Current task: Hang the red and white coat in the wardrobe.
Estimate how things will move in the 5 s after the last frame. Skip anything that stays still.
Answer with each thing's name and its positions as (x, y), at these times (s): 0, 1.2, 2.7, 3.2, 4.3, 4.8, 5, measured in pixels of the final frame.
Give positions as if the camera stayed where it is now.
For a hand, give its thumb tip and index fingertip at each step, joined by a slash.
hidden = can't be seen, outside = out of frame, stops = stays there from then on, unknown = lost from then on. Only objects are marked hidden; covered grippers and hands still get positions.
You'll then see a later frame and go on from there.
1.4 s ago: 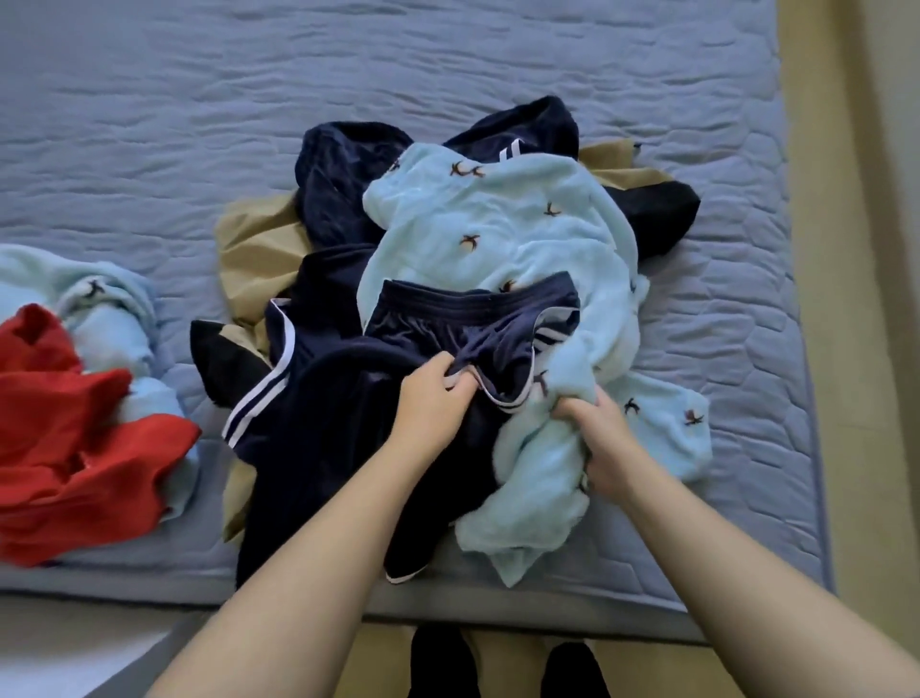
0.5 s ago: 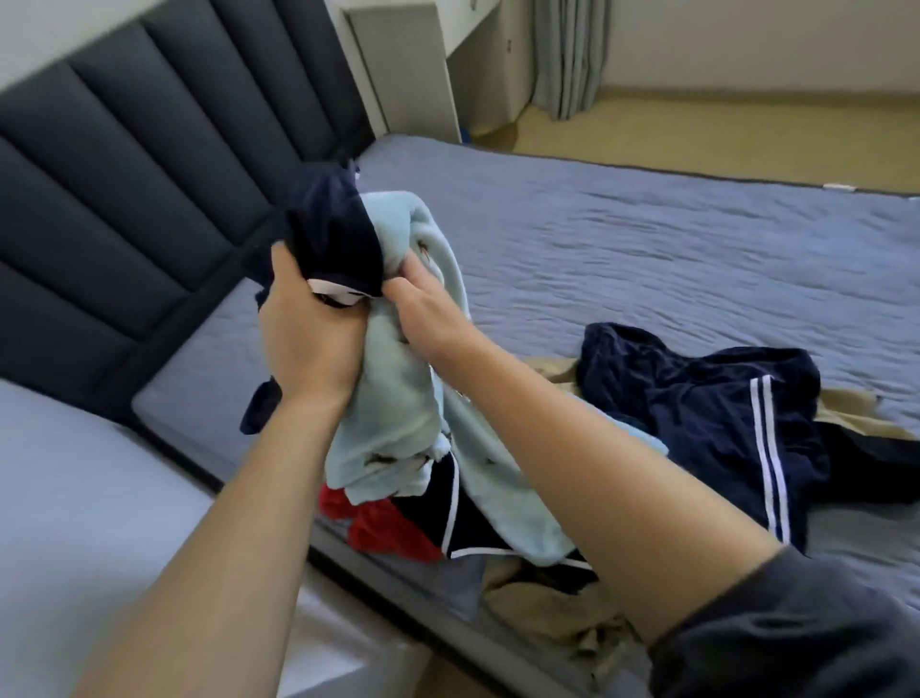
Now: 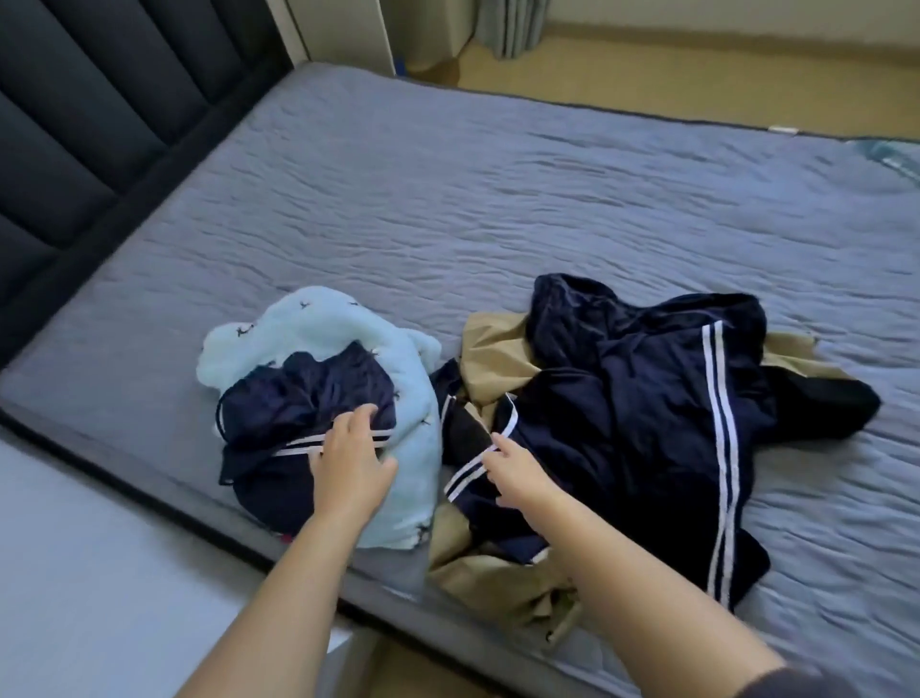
red and white zip coat: hidden hidden (740, 456) (740, 456) (740, 456) (657, 441) (703, 455)
navy shorts with white trim: (295, 425) (400, 484) (400, 484) (400, 484) hidden hidden hidden
navy track jacket with white stripes: (640, 439) (667, 444) (412, 414) stops
dark navy velvet garment: (597, 319) (597, 319) (597, 319) (637, 406) (300, 359) (289, 361) (289, 361)
left hand: (388, 453)/(372, 406) (668, 464)/(646, 475) (612, 521)/(595, 456) (660, 418)/(624, 418) (367, 390)/(344, 357) (608, 488)/(615, 482) (704, 522)/(719, 525)
right hand: (482, 461)/(477, 439) (670, 507)/(677, 497) (660, 478)/(717, 457) (674, 464)/(645, 449) (508, 443)/(503, 431) (639, 544)/(640, 492) (675, 546)/(678, 506)

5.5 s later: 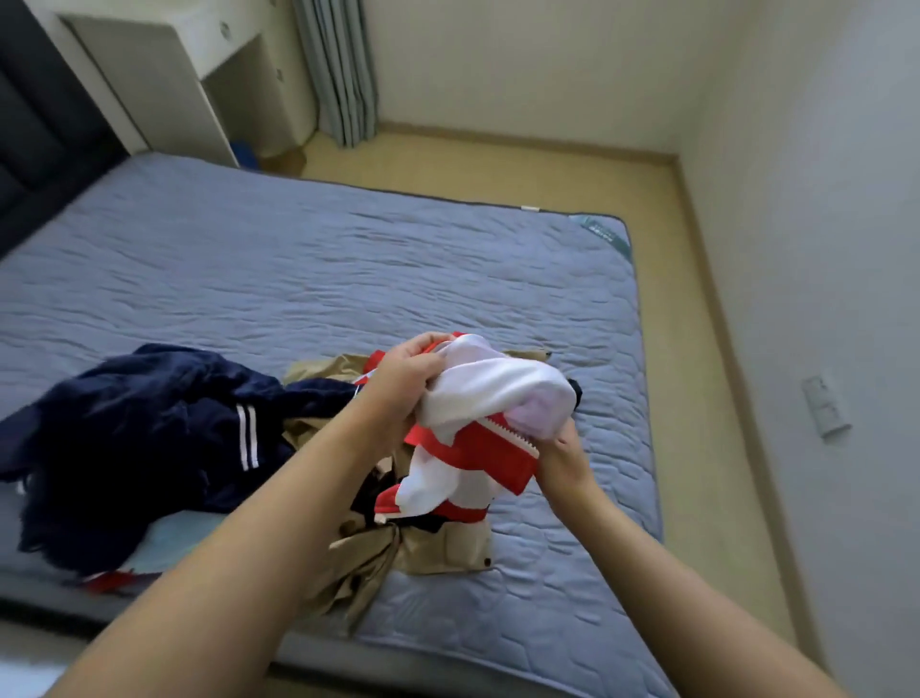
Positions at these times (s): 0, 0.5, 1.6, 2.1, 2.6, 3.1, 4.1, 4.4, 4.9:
red and white zip coat: (474, 417) (453, 496) (464, 507) (397, 563) (455, 505) (450, 503) (502, 466) (482, 522) (479, 465)
left hand: (453, 377)/(468, 354) (238, 384)/(257, 323) (324, 343)/(353, 375) (388, 462)/(358, 433) (125, 355)/(177, 362) (188, 340)/(220, 355) (476, 219)/(492, 207) (442, 413)/(454, 405) (433, 578)/(441, 567)
right hand: (507, 414)/(506, 409) (630, 448)/(519, 412) (586, 436)/(616, 351) (514, 378)/(486, 395) (744, 347)/(723, 370) (751, 451)/(743, 471) (613, 246)/(599, 224) (546, 441)/(535, 414) (485, 571)/(476, 562)

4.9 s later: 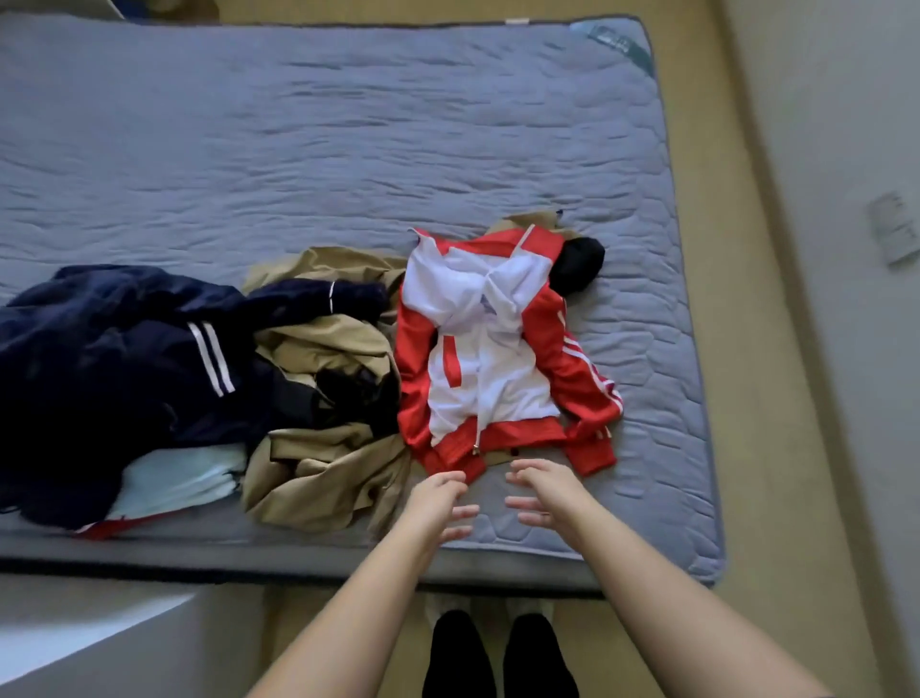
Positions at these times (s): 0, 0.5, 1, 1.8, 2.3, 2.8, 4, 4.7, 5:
red and white zip coat: (496, 353) (491, 354) (497, 360) (494, 376) (492, 397) stops
left hand: (457, 489)/(465, 476) (456, 442)/(460, 447) (416, 459)/(422, 459) (433, 486)/(451, 505) (486, 494)/(487, 503) (512, 458)/(513, 464) (520, 451)/(522, 452) (520, 446)/(510, 458) (522, 455)/(519, 462)
right hand: (519, 474)/(507, 465) (490, 435)/(489, 436) (560, 456)/(553, 453) (537, 472)/(530, 476) (518, 499)/(520, 506) (530, 471)/(526, 474) (530, 459)/(529, 455) stops

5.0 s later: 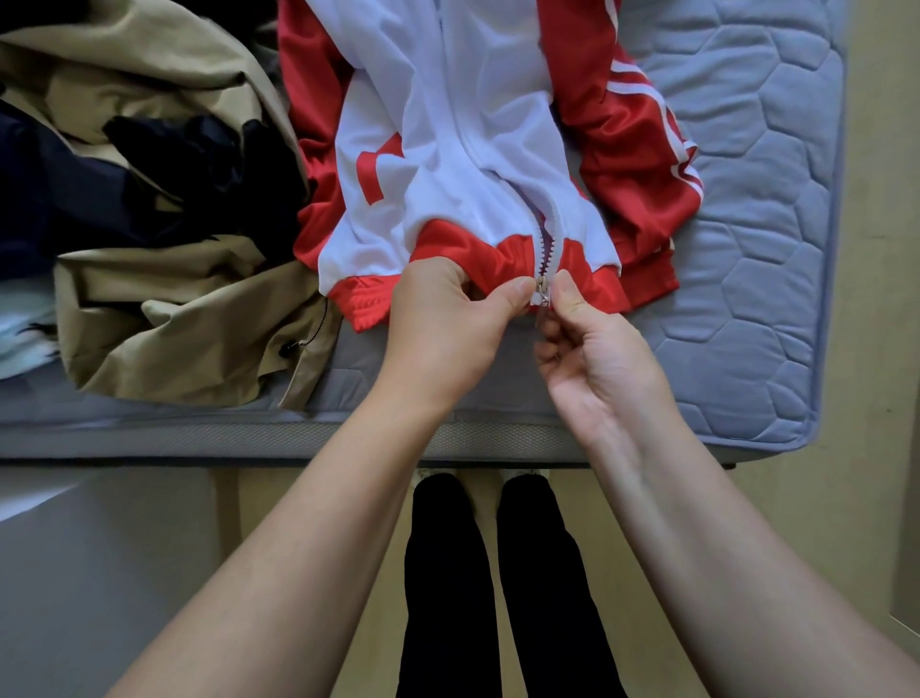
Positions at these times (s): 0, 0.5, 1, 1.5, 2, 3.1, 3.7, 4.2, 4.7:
red and white zip coat: (482, 158) (476, 158) (467, 181) (458, 176) (465, 147) (489, 166) (483, 154) (495, 142) (493, 165)
left hand: (531, 276)/(524, 292) (508, 296)/(499, 318) (479, 353)/(435, 393) (453, 353)/(399, 373) (453, 374)/(443, 378) (508, 287)/(477, 308) (482, 311)/(459, 323) outside (355, 135)/(374, 57)
right hand: (544, 276)/(548, 283) (518, 318)/(498, 339) (526, 264)/(516, 266) (526, 230)/(520, 239) (536, 159)/(524, 172) (595, 119)/(575, 120) (598, 135)/(574, 139) (558, 152)/(529, 163) (486, 348)/(451, 390)

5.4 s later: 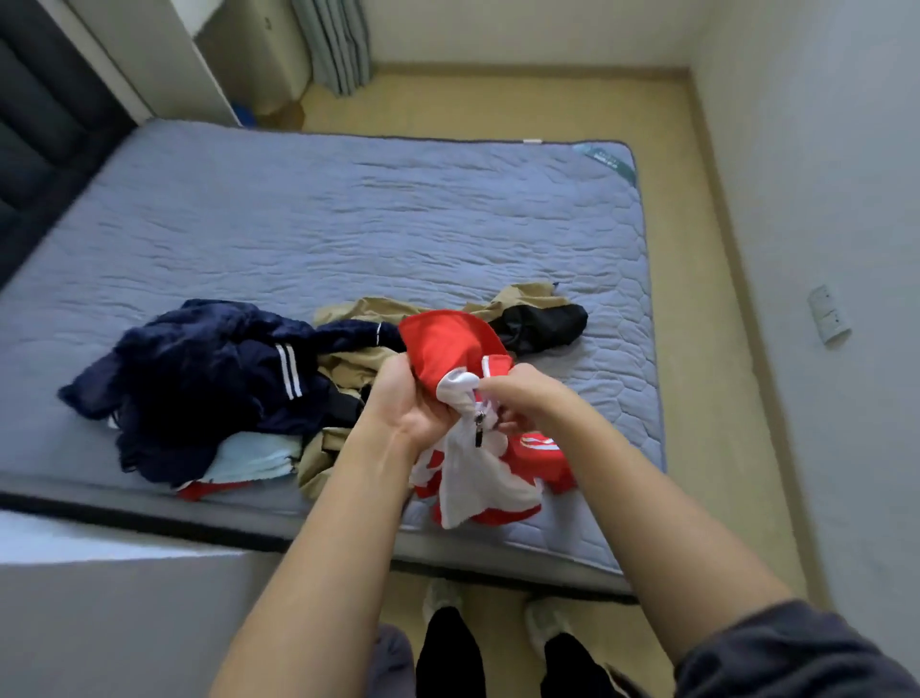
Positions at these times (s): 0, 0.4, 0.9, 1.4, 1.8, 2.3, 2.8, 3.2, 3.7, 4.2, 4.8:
red and white zip coat: (471, 425) (472, 513) outside hidden hidden hidden hidden hidden hidden hidden hidden
left hand: (453, 344)/(456, 352) (277, 473)/(392, 454) outside unknown
right hand: (480, 396)/(484, 399) (488, 432)/(491, 417) outside unknown

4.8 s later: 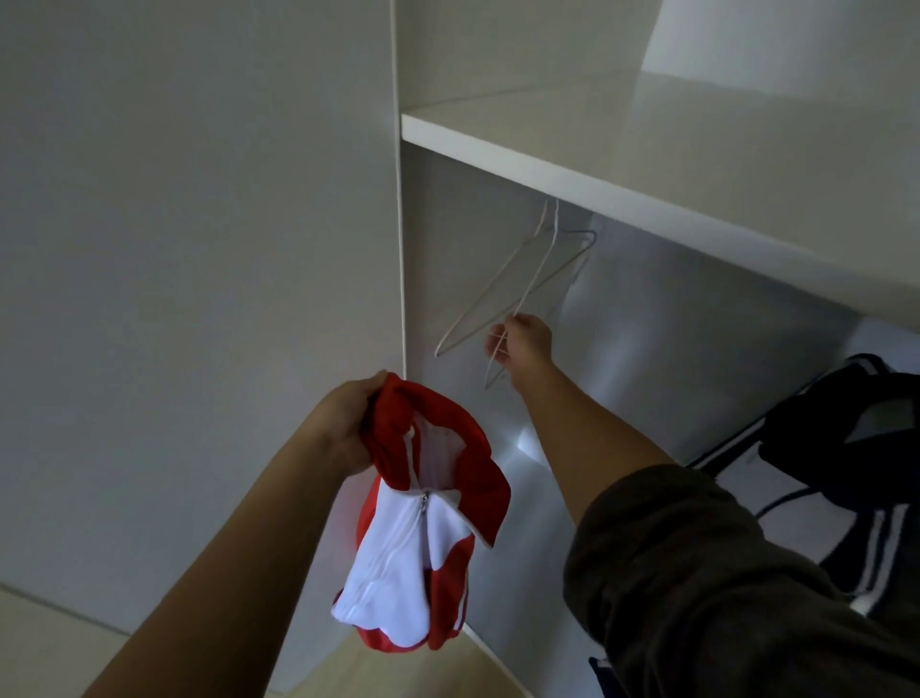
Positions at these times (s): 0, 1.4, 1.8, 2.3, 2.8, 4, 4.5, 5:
red and white zip coat: (421, 518) (318, 679) outside outside outside outside outside outside
white wire hanger: (535, 295) outside (651, 664) (624, 574) (541, 577) (645, 543) (753, 568) (755, 545)
left hand: (395, 376)/(411, 393) (411, 490)/(404, 527) (430, 515)/(418, 556) (447, 495)/(444, 536) (433, 413)/(439, 447) (432, 572)/(431, 592) outside outside
right hand: (506, 323)/(504, 318) (613, 665)/outside outside outside outside (638, 626)/outside outside (808, 679)/outside

